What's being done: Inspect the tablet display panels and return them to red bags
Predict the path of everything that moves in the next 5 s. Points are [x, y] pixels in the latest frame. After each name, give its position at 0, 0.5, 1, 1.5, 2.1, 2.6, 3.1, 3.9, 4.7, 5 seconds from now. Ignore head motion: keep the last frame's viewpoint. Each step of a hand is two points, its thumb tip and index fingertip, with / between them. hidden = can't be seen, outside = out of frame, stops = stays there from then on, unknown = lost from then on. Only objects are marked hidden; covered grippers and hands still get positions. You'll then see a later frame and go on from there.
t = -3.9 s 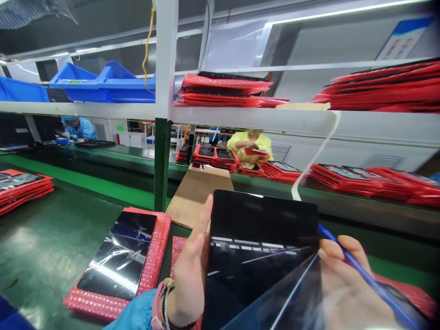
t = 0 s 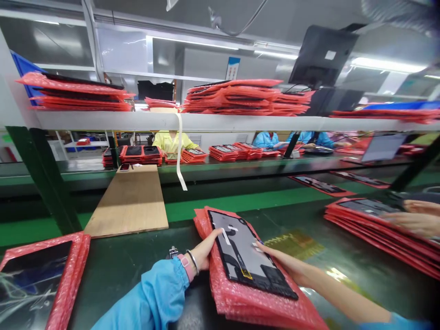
blue pen: [254, 230] [249, 231] [170, 289] [174, 271] [186, 261] [187, 297] [180, 302] [196, 285] [194, 237] [194, 229]
tablet display panel: [247, 253] [228, 261] outside [116, 301] [114, 305] [114, 305] [114, 305] [115, 290] [110, 231] [113, 225]
red bubble-wrap bag: [254, 273] [232, 294] outside [110, 303] stops
stack of red bubble bags with panels: [258, 307] outside outside [96, 322] [99, 320] stops
left hand: [221, 229]/[231, 240] [195, 224]/[205, 229] [95, 297]/[103, 305] [118, 283]/[127, 293] outside/[67, 322] [91, 306]/[100, 285] [95, 296]/[100, 280] [124, 269]/[126, 245] [105, 214]/[103, 197] [106, 210]/[109, 199]
right hand: [249, 246]/[243, 256] [238, 243]/[229, 247] [150, 295]/[153, 299] [158, 283]/[165, 287] [173, 275]/[175, 283] [153, 297]/[154, 303] [145, 308]/[164, 319] [162, 259]/[156, 276] [153, 219]/[158, 230] [156, 221]/[159, 221]

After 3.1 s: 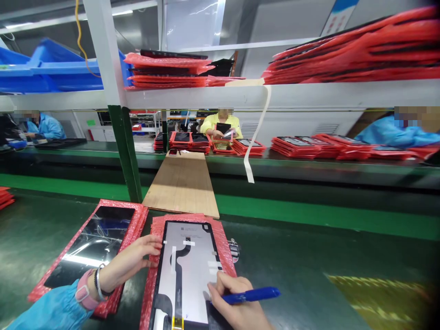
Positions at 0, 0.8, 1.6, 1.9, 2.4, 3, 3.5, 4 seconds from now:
blue pen: [247, 296] [281, 290] [286, 235] [284, 226] [288, 239] [297, 234] [279, 234] [274, 233]
tablet display panel: [189, 275] [193, 259] [197, 203] [195, 198] [197, 199] [197, 203] [191, 202] [188, 201]
left hand: [162, 254]/[163, 243] [188, 242]/[187, 221] [180, 187]/[174, 171] [178, 184]/[176, 174] [180, 190]/[174, 171] [181, 187]/[180, 177] [179, 186]/[177, 175] [172, 183]/[174, 174]
right hand: [206, 284]/[227, 303] [234, 247]/[220, 260] [225, 202]/[228, 215] [228, 206]/[226, 206] [228, 203]/[246, 225] [235, 206]/[233, 213] [229, 223]/[228, 200] [233, 218]/[228, 199]

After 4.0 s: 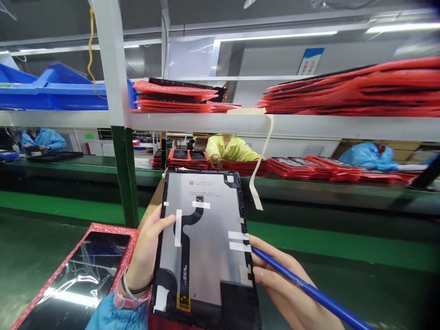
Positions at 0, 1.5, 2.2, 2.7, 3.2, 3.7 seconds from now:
blue pen: [309, 290] [334, 294] [378, 325] [284, 293] [299, 298] [306, 308]
tablet display panel: [205, 247] [236, 248] [256, 252] [199, 218] [207, 224] [213, 230]
clear protective film: hidden [237, 248] [219, 217] [190, 206] [186, 203] [183, 201]
left hand: [178, 213]/[179, 202] [239, 325]/[271, 293] [183, 215]/[180, 222] [151, 228]/[152, 232] [147, 215]/[146, 214] [151, 206]/[152, 204]
right hand: [252, 262]/[243, 236] [291, 263]/[274, 253] [322, 288]/[272, 264] [235, 274]/[263, 218] [262, 291]/[264, 225] [260, 310]/[261, 231]

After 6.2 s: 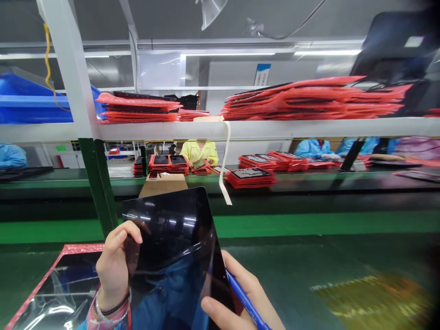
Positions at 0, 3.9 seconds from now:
tablet display panel: [175, 261] [212, 271]
clear protective film: [175, 261] [223, 265]
left hand: [127, 230]/[139, 244] [184, 297]/[178, 242]

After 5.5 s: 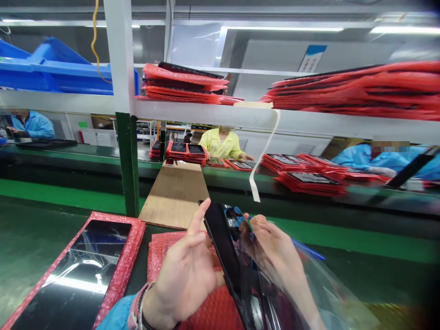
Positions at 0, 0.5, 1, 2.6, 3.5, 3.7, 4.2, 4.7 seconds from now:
blue pen: [302, 247] [307, 248] [311, 251] [326, 255] [311, 247] [298, 241] [238, 247] [235, 262]
tablet display panel: [244, 275] [246, 276] [250, 276] [262, 287] [260, 286] [254, 285] [206, 298] [202, 312]
red bubble-wrap bag: [192, 293] [192, 293] [192, 293] [192, 293] [192, 293] [192, 293] [192, 293] outside
clear protective film: [296, 280] [295, 281] [294, 282] [314, 295] [268, 283] [254, 283] [206, 298] [202, 312]
left hand: [210, 232]/[210, 200] [228, 249]/[206, 200] [256, 297]/[223, 203] [224, 238]/[211, 198] [222, 235]/[208, 197] [205, 212]/[209, 196] [167, 264]/[162, 244] [180, 278]/[171, 276]

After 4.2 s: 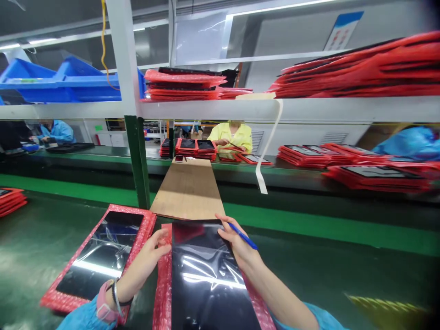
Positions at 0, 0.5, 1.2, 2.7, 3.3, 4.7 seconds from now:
blue pen: [241, 235] [237, 248] [268, 288] [267, 307] [269, 298] [335, 266]
tablet display panel: [208, 275] [203, 286] [114, 253] [107, 250] stops
tablet display panel: hidden hidden [203, 283] [203, 283] [205, 282] [215, 229]
red bubble-wrap bag: [203, 280] [198, 292] [112, 272] [108, 257] stops
clear protective film: [208, 275] [203, 286] [114, 253] [107, 250] stops
left hand: [174, 246]/[170, 231] [184, 257]/[176, 256] [108, 231]/[110, 223] [172, 278]/[173, 258] [192, 266]/[189, 260] [195, 207]/[192, 188]
right hand: [218, 229]/[224, 221] [217, 235]/[221, 229] [250, 265]/[241, 254] [226, 287]/[246, 310] [227, 279]/[245, 304] [251, 228]/[248, 224]

